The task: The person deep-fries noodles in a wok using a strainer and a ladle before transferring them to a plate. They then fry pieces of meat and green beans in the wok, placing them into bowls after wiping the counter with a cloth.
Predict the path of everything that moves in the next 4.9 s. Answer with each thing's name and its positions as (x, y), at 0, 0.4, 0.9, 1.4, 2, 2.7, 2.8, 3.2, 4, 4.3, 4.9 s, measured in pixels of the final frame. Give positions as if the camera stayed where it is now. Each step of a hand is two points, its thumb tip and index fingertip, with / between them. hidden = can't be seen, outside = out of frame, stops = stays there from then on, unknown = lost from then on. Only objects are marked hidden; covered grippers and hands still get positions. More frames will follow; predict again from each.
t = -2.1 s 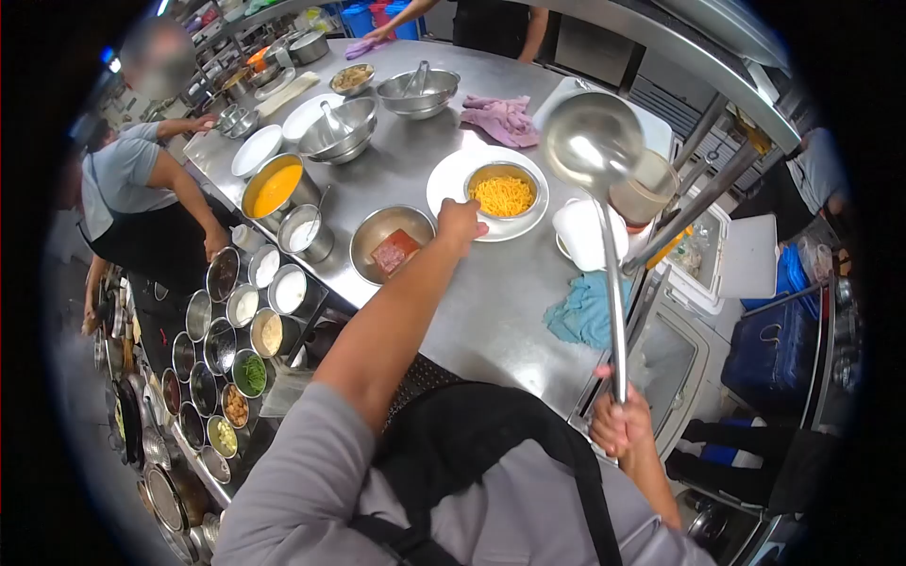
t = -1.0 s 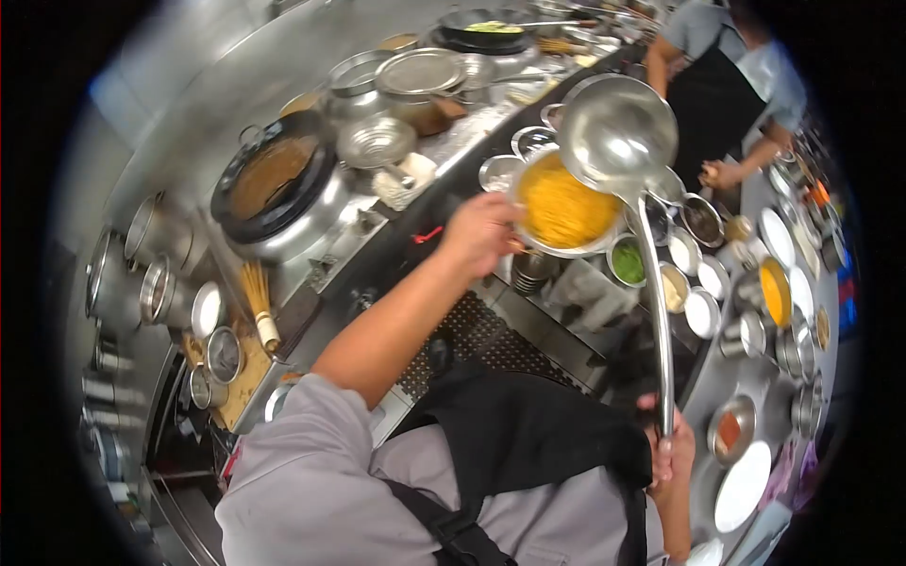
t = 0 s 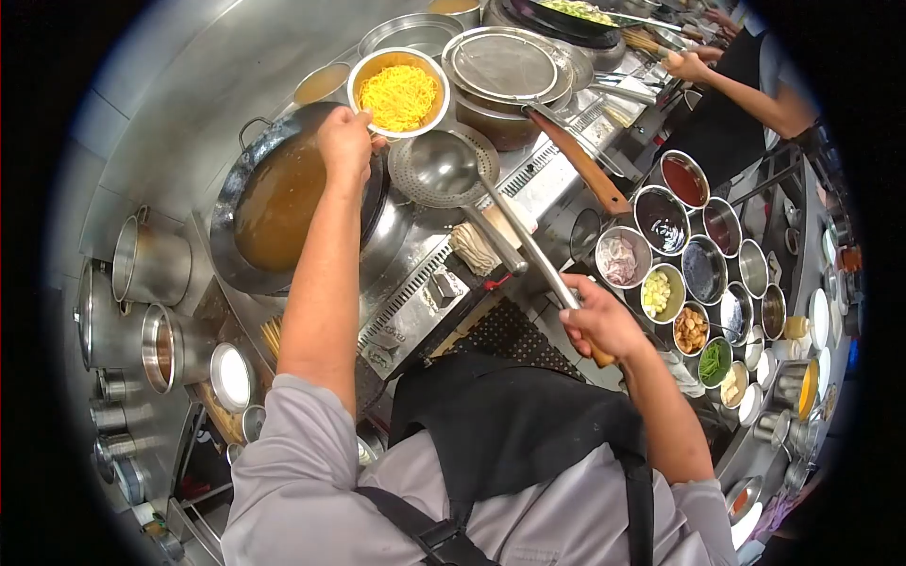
long steel ladle: (443, 166) (526, 146) (500, 137) (499, 92) (858, 429) (849, 437) (856, 395) (658, 217) (424, 184) (462, 133) outside
small steel bowl: (398, 93) (447, 144) (445, 118) (334, 106) (743, 484) (792, 489) (792, 489) hidden hidden hidden hidden
yellow noodles: (398, 98) (449, 154) (465, 176) (465, 176) (465, 176) (465, 176) (465, 176) (465, 176) (474, 173) (463, 177) (443, 135)
perforated steel strainer: (440, 171) (440, 171) (440, 171) (440, 171) (440, 171) (440, 171) (440, 171) (440, 171) (450, 175) (440, 169) (419, 118)
left hand: (369, 110)/(365, 126) (437, 157)/(432, 159) (411, 138)/(409, 137) (323, 155)/(320, 152) (731, 473)/(731, 470) (704, 506)/(699, 500) (694, 508)/(691, 496) (569, 430)/(571, 417) (502, 247)/(512, 245) (505, 230)/(505, 234) (490, 342)/(502, 287)
right hand: (564, 318)/(552, 288) (616, 310)/(610, 277) (611, 287)/(603, 250) (608, 326)/(587, 279) (715, 560)/(727, 529) outside/(724, 539) (720, 550)/(729, 516) (684, 452)/(668, 403) (559, 299)/(540, 271) (620, 291)/(599, 256) (708, 256)/(669, 190)

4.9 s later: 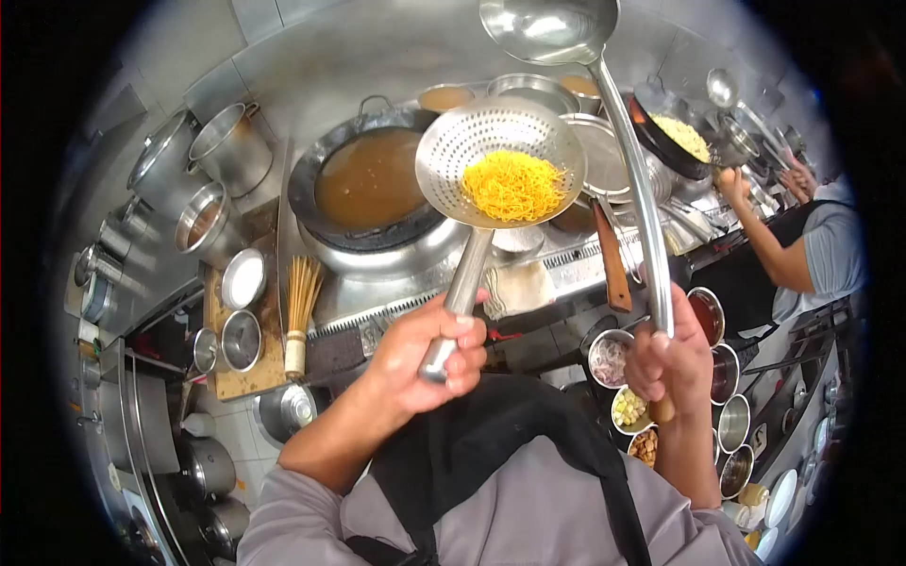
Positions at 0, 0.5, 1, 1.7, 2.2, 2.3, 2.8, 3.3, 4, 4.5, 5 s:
long steel ladle: (551, 21) (495, 56) (503, 83) (498, 184) (478, 136) (471, 164) (463, 135) (489, 149) (452, 190) (459, 162) (467, 156)
yellow noodles: (512, 185) (462, 177) (474, 204) (461, 197) (464, 191) (455, 200) (461, 195) (462, 200) (470, 211) (454, 200) (446, 200)
perforated steel strainer: (500, 163) (470, 158) (472, 201) (477, 182) (475, 176) (472, 175) (466, 181) (467, 190) (477, 199) (466, 185) (458, 181)
left hand: (460, 322)/(491, 296) (374, 325)/(404, 304) (404, 308)/(419, 303) (433, 288)/(445, 282) (421, 291)/(442, 282) (421, 290)/(440, 282) (421, 304)/(440, 292) (431, 306)/(442, 298) (442, 304)/(458, 299) (432, 289)/(450, 285) (425, 282)/(443, 280)
right hand: (656, 338)/(646, 279) (568, 324)/(579, 272) (556, 343)/(579, 292) (615, 390)/(623, 333) (598, 374)/(612, 317) (593, 384)/(604, 330) (599, 377)/(612, 321) (607, 377)/(622, 324) (595, 377)/(596, 326) (582, 356)/(584, 309) (574, 349)/(583, 297)

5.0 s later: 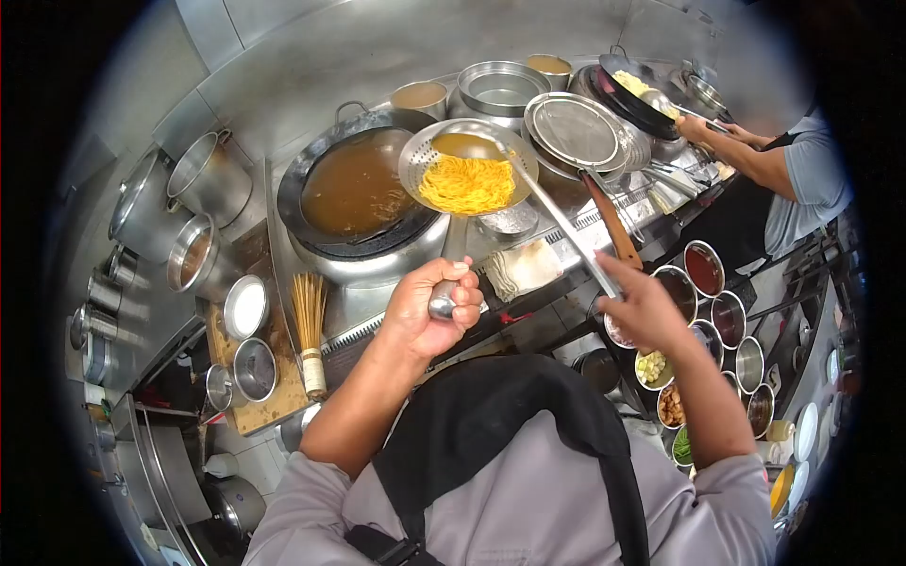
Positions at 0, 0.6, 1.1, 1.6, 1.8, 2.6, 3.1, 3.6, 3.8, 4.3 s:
long steel ladle: (470, 143) (473, 120) (498, 97) (515, 110) (499, 150) (630, 121) (669, 144) (612, 140) (594, 150) (560, 114)
yellow noodles: (467, 184) (474, 181) (488, 169) (500, 167) (492, 188) (505, 216) stops
perforated steel strainer: (469, 167) (463, 168) (490, 162) (499, 163) (494, 167) (506, 206) stops
pair of mesh skimmers: (576, 130) (576, 130) (576, 130) (576, 130) (576, 130) (576, 130) (596, 129) (527, 77) (473, 47) (257, 98)
left hand: (456, 267)/(471, 264) (451, 268)/(463, 264) (469, 276)/(479, 266) (487, 271)/(500, 263) (484, 267)/(502, 260) (527, 264)/(530, 270) (630, 202)/(635, 214) (569, 197)/(557, 181) (515, 185)/(502, 163) (310, 275)/(298, 242)
right hand: (603, 309)/(600, 260) (642, 309)/(636, 255) (655, 311)/(657, 256) (641, 300)/(645, 252) (653, 317)/(649, 270) (681, 288)/(674, 257) (691, 298)/(691, 269) (631, 208)/(630, 200) (614, 192)/(616, 196) (632, 142)/(639, 150)

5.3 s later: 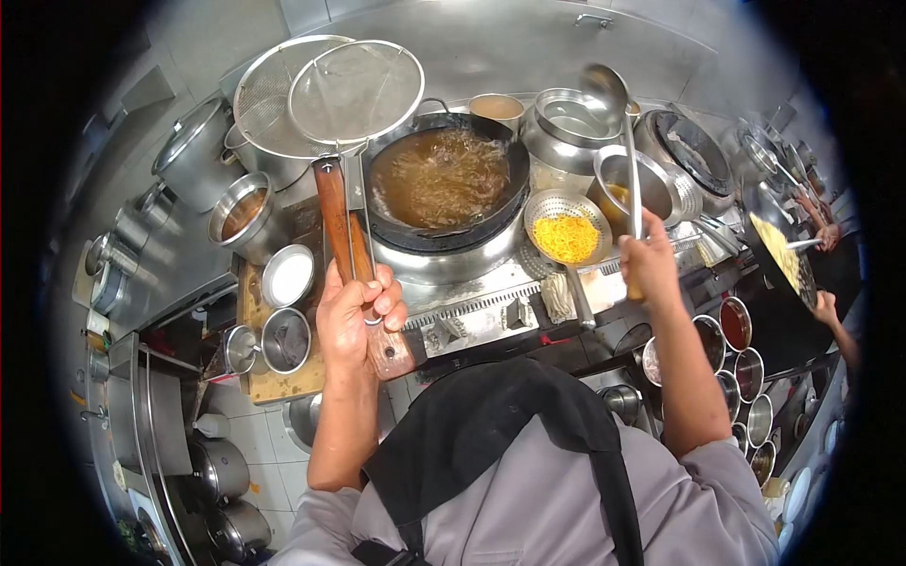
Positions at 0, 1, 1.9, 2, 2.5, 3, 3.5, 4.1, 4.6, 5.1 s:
long steel ladle: (603, 92) (639, 185) (518, 67) (542, 59) (674, 158) (704, 196) (679, 167) (664, 118) (667, 96) (693, 110)
yellow noodles: (566, 238) (566, 238) (566, 238) (566, 238) (566, 238) (566, 238) (559, 237) (584, 201) (604, 156) (602, 141)
perforated steel strainer: (568, 229) (568, 229) (568, 229) (568, 229) (568, 229) (568, 229) (562, 229) (590, 193) (604, 168) (588, 179)
pair of mesh skimmers: (334, 95) (395, 89) (346, 101) (354, 98) (573, 108) (676, 192) (666, 184) stops
left hand: (373, 286)/(360, 256) (417, 289)/(408, 252) (392, 289)/(378, 265) (408, 283)/(396, 258) (589, 262)/(583, 237) (693, 266)/(694, 274) (598, 292)/(594, 291) (637, 316)/(637, 295) (599, 291)/(615, 282) (583, 283)/(595, 279)
right hand: (623, 239)/(634, 212) (691, 210)/(697, 217) (565, 216)/(574, 180) (565, 257)/(584, 220) (690, 286)/(684, 271) (720, 297)/(718, 288) (709, 263)/(706, 250) (719, 320)/(705, 285) (715, 311)/(704, 271) (738, 334)/(727, 286)

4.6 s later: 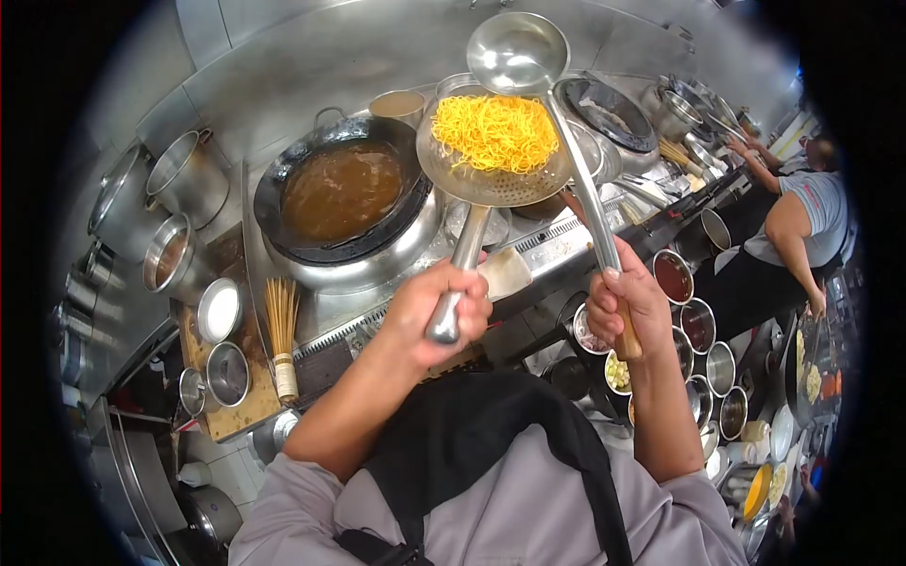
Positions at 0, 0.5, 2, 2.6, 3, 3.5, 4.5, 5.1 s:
long steel ladle: (518, 54) (536, 53) (495, 149) (469, 139) (444, 129) (432, 159) (450, 335) (456, 342)
yellow noodles: (494, 133) (492, 118) (479, 194) (460, 191) (443, 199) (442, 210) (448, 218) (430, 257)
perforated steel strainer: (494, 144) (481, 158) (480, 182) (458, 188) (441, 195) (437, 204) (441, 215) (422, 252)
left hand: (466, 275)/(487, 261) (456, 268)/(473, 262) (495, 274)/(504, 265) (451, 299)/(463, 288) (404, 315)/(420, 304) (378, 325)/(396, 315) (353, 354)/(373, 342) (320, 394)/(338, 378)
right hand: (611, 271)/(598, 230) (638, 294)/(620, 242) (640, 310)/(636, 264) (600, 328)/(602, 277) (570, 349)/(578, 299) (552, 374)/(558, 319) (484, 423)/(469, 387) (508, 422)/(486, 387)

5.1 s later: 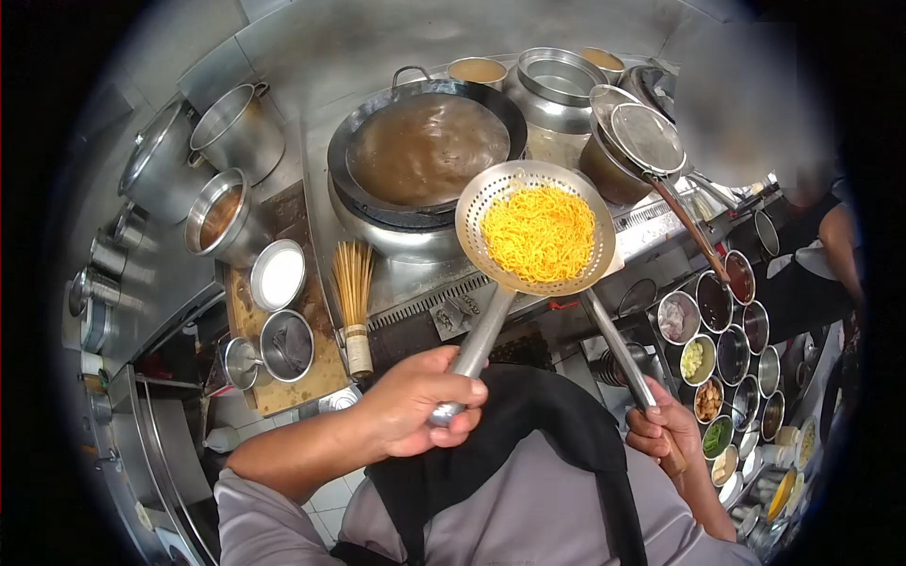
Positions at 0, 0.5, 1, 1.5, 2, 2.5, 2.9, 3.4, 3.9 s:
long steel ladle: (606, 328) (585, 174) (564, 191) (564, 191) (564, 191) (564, 191) (563, 191) (494, 33) (458, 86)
yellow noodles: (538, 233) (465, 87) (437, 136) (423, 142) (424, 144) (426, 139) (424, 142) (421, 145) (416, 148)
perforated steel strainer: (535, 228) (460, 87) (432, 131) (419, 137) (423, 139) (426, 139) (424, 141) (421, 143) (416, 147)
left hand: (483, 388)/(488, 366) (450, 240)/(453, 212) (422, 231)/(431, 223) (410, 225)/(414, 221) stops
right hand: (656, 409)/(631, 374) (622, 311)/(632, 275) (592, 343)/(594, 341) (596, 369)/(600, 366) (600, 371)/(605, 371) (605, 381)/(605, 377) (621, 298)/(615, 290) (655, 148)/(638, 110) (562, 205)/(557, 171)

